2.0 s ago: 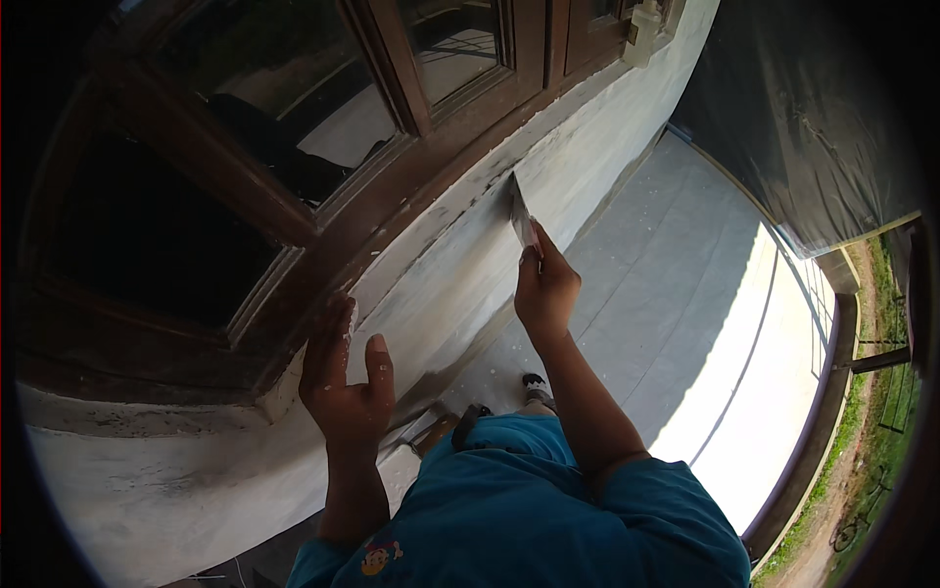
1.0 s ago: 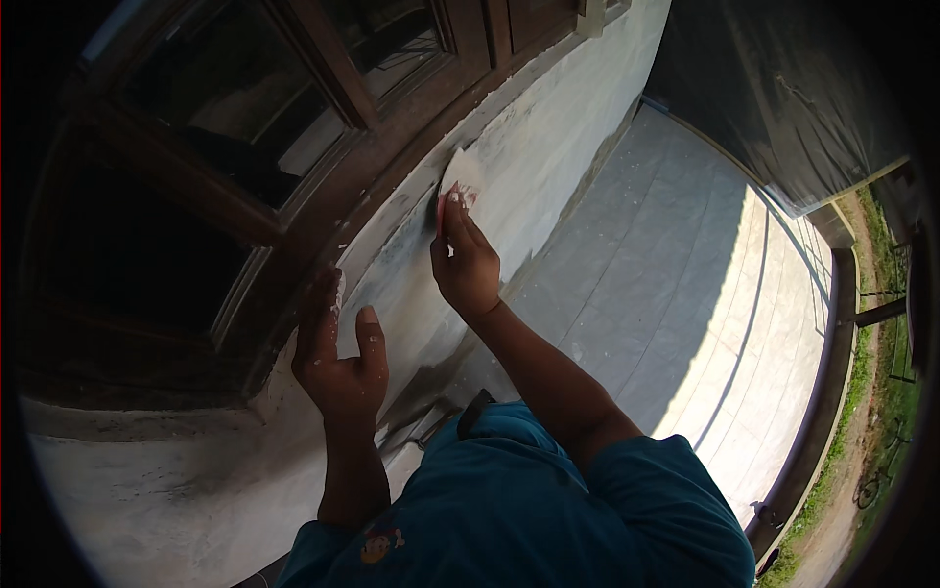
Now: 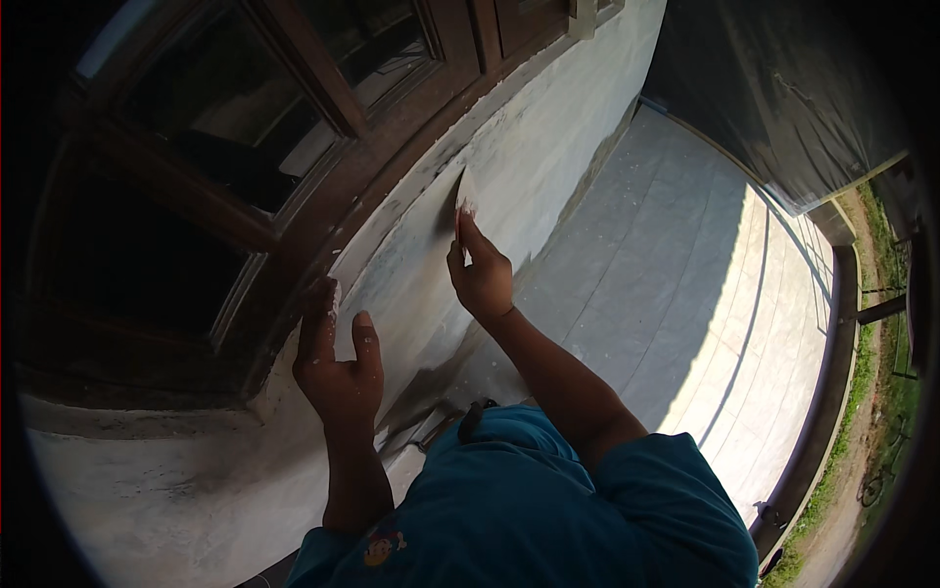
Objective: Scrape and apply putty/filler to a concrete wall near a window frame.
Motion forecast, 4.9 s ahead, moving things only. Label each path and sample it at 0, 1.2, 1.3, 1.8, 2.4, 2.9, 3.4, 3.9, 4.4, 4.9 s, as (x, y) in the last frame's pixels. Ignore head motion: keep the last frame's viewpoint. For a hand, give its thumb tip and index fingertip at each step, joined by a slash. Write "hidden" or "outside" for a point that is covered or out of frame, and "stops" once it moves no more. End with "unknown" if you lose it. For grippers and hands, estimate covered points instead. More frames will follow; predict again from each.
red putty scraper smeared with white filler: (464, 203) (380, 332) (395, 340) (400, 201) (475, 237) (484, 227) (454, 232) (434, 240) (446, 350) (467, 296)
left hand: (354, 320)/(330, 285) (330, 341)/(307, 300) (327, 350)/(304, 308) (327, 374)/(305, 327) (318, 390)/(296, 342) (321, 400)/(293, 347) (323, 390)/(298, 336) (320, 385)/(296, 330) (323, 412)/(294, 363) (367, 461)/(332, 424)
right hand: (456, 257)/(460, 223) (406, 362)/(392, 333) (436, 359)/(420, 336) (422, 224)/(412, 212) (486, 274)/(487, 243) (479, 269)/(482, 239) (454, 278)/(455, 243) (430, 300)/(431, 259) (474, 371)/(462, 350) (495, 299)/(484, 283)

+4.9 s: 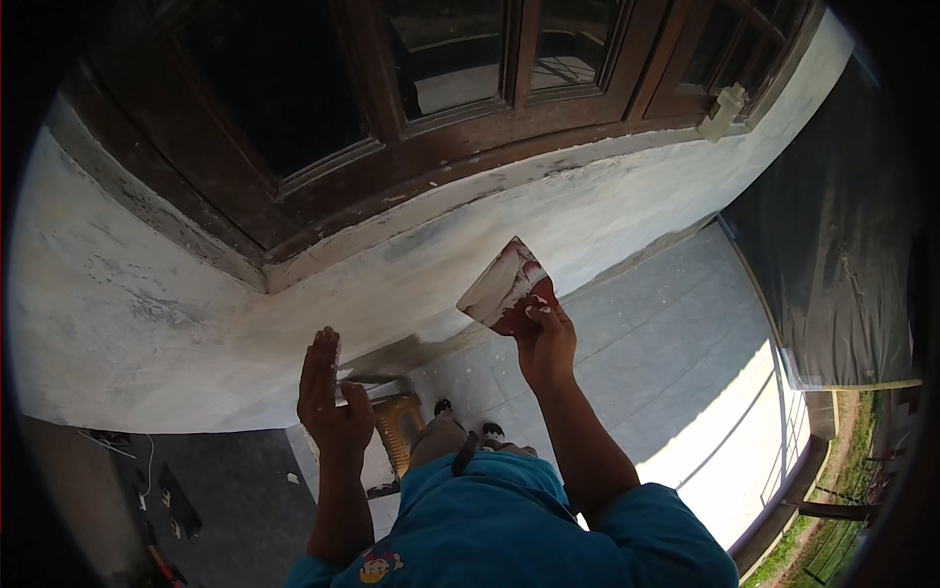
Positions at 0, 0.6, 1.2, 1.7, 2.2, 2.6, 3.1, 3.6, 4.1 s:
red putty scraper smeared with white filler: (508, 290) (519, 219) (515, 263) (444, 278) (459, 270) (343, 315) (381, 263) (420, 255) (525, 248)
left hand: (342, 379)/(333, 328) (316, 318)/(308, 268) (298, 427)/(291, 379) (296, 357)/(294, 308) (292, 339)/(291, 287) (310, 323)/(309, 275) (295, 345)/(298, 292) unknown
right hand: (530, 305)/(527, 287) (505, 256)/(525, 228) (500, 293)/(517, 265) (454, 308)/(462, 279) (462, 305)/(470, 275) (376, 340)/(375, 313) (363, 297)/(376, 272) (397, 302)/(404, 271) (511, 284)/(529, 260)

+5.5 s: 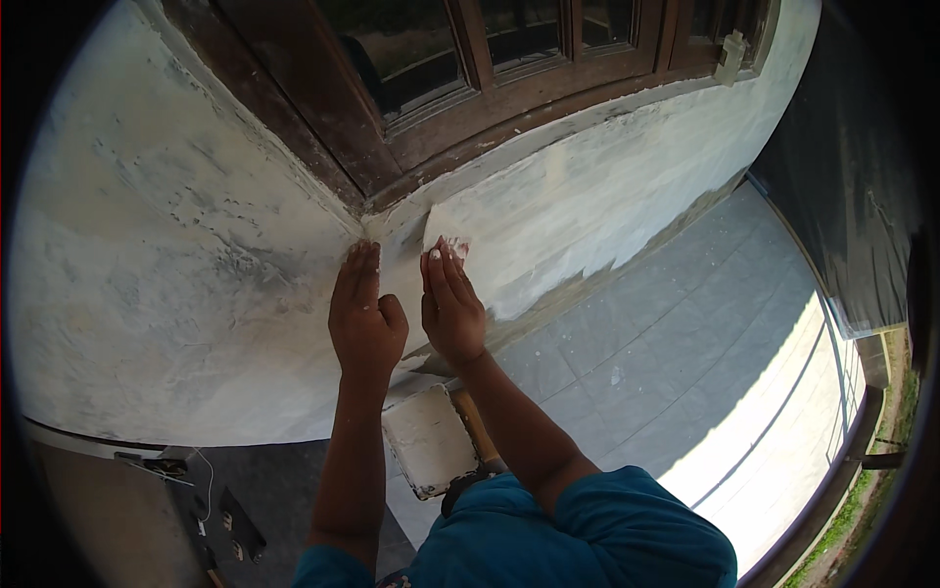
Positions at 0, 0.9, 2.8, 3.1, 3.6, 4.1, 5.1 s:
red putty scraper smeared with white filler: (446, 235) (388, 246) (551, 208) (434, 307) (401, 336) (409, 298) (460, 322)
left hand: (376, 295)/(376, 248) (358, 313)/(353, 269) (396, 249)/(409, 217) (395, 251)/(409, 218) (396, 249)/(412, 216) (392, 239)/(404, 216) (322, 330)/(335, 305)
right hand: (447, 282)/(441, 251) (419, 263)/(399, 254) (516, 260)/(528, 230) (456, 327)/(447, 302) (430, 347)/(415, 321) (401, 331)/(395, 303) (473, 344)/(476, 318)

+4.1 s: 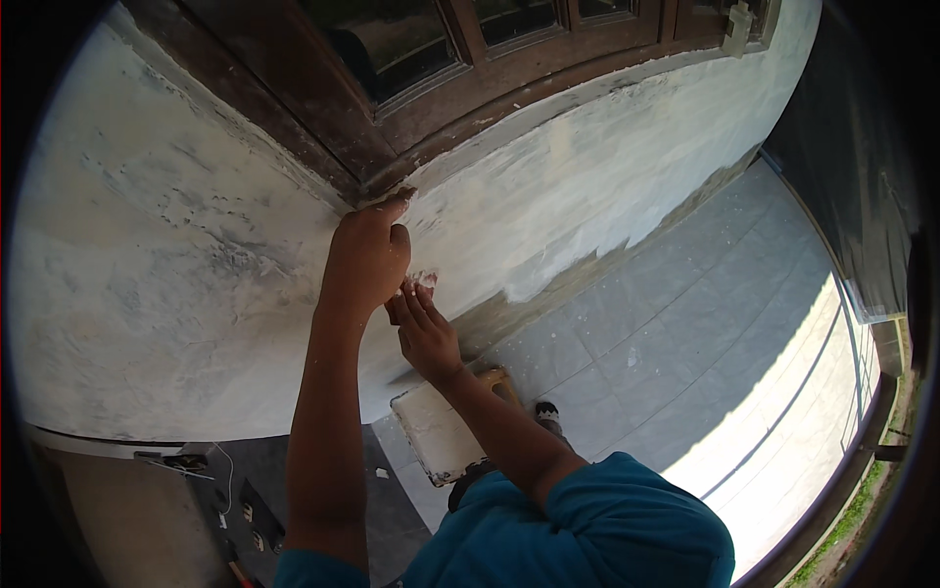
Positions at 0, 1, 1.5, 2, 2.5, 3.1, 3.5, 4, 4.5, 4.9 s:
red putty scraper smeared with white filler: (416, 284) (469, 307) (504, 217) (416, 280) (454, 251) (460, 214) (526, 212) (400, 363) (473, 429) (489, 462)
left hand: (392, 225)/(405, 200) (326, 320)/(338, 294) (259, 324)/(267, 299) (247, 330)/(263, 299) (253, 330)/(269, 298) (258, 325)/(272, 293) (257, 324)/(271, 292) (257, 327)/(269, 295) (322, 384)/(316, 359) (426, 471)/(422, 460)
right hand: (408, 318)/(402, 289) (482, 329)/(485, 303) (483, 250)/(505, 223) (424, 313)/(435, 280) (438, 296)/(456, 266) (434, 269)/(449, 236) (495, 256)/(510, 226) (417, 394)/(409, 372) (488, 435)/(487, 425) (497, 459)/(500, 455)

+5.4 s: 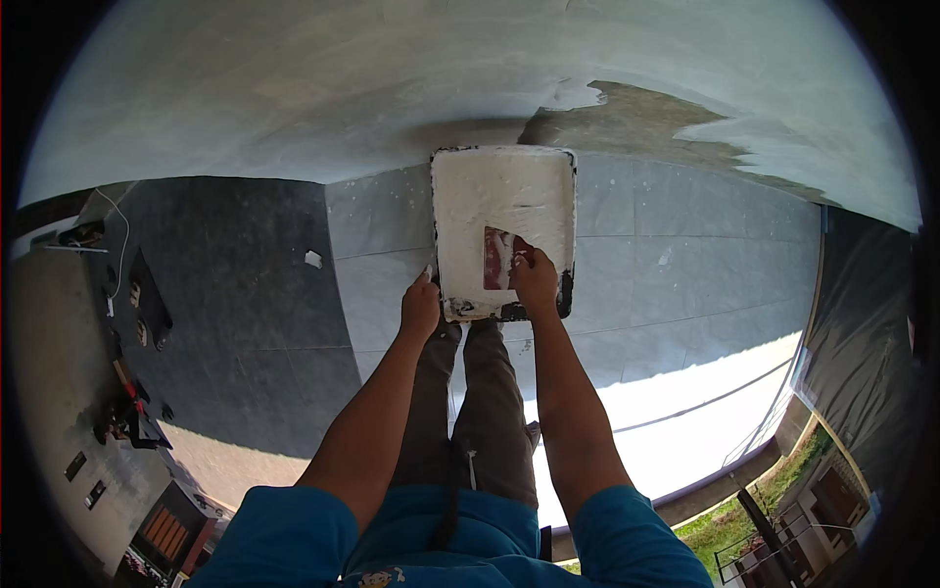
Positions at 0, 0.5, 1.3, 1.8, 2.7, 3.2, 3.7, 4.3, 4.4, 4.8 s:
red putty scraper smeared with white filler: (502, 259) (494, 249) (476, 266) (513, 254) (510, 237) (480, 253) (498, 269) (523, 275) (524, 257) (521, 264)
left hand: (429, 281)/(429, 270) (433, 282)/(439, 283) stops
right hand: (518, 255)/(522, 258) (506, 243)/(511, 244) (491, 260)/(492, 254) (525, 247)/(527, 245) (518, 228)/(520, 221) (498, 257)/(498, 248) (507, 260)/(515, 257) (530, 267)/(529, 273) stops

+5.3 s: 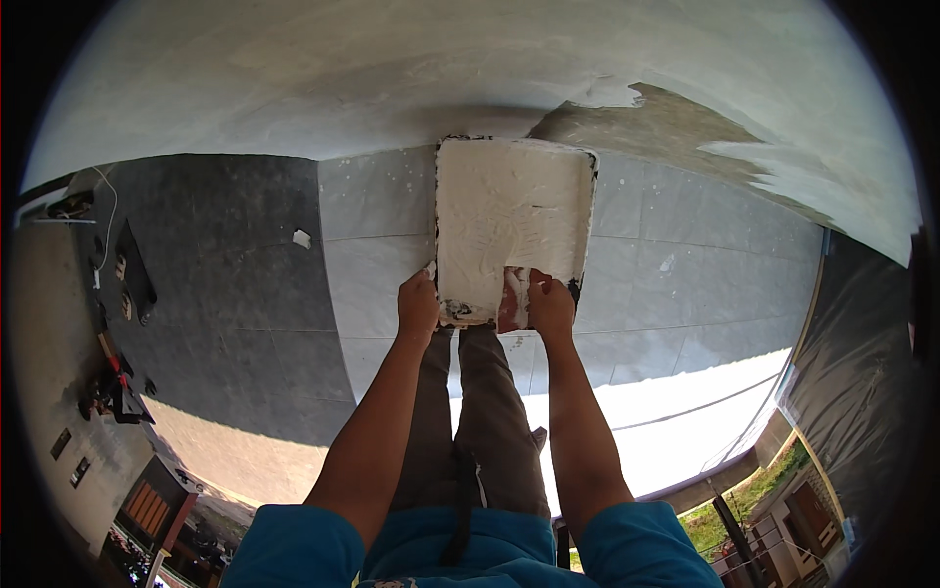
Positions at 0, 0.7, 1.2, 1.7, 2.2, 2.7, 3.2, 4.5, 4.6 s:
red putty scraper smeared with white filler: (515, 300) (516, 262) (495, 246) (510, 248) (534, 243) (469, 253) (549, 233) (563, 243) (545, 250)
right hand: (533, 279)/(541, 286) (530, 255)/(539, 260) (507, 260)/(510, 251) (522, 243)/(528, 241) (546, 238)/(552, 236) (482, 269)/(482, 259) (555, 232)/(558, 230) (566, 252)/(573, 247) (554, 254)/(560, 250)

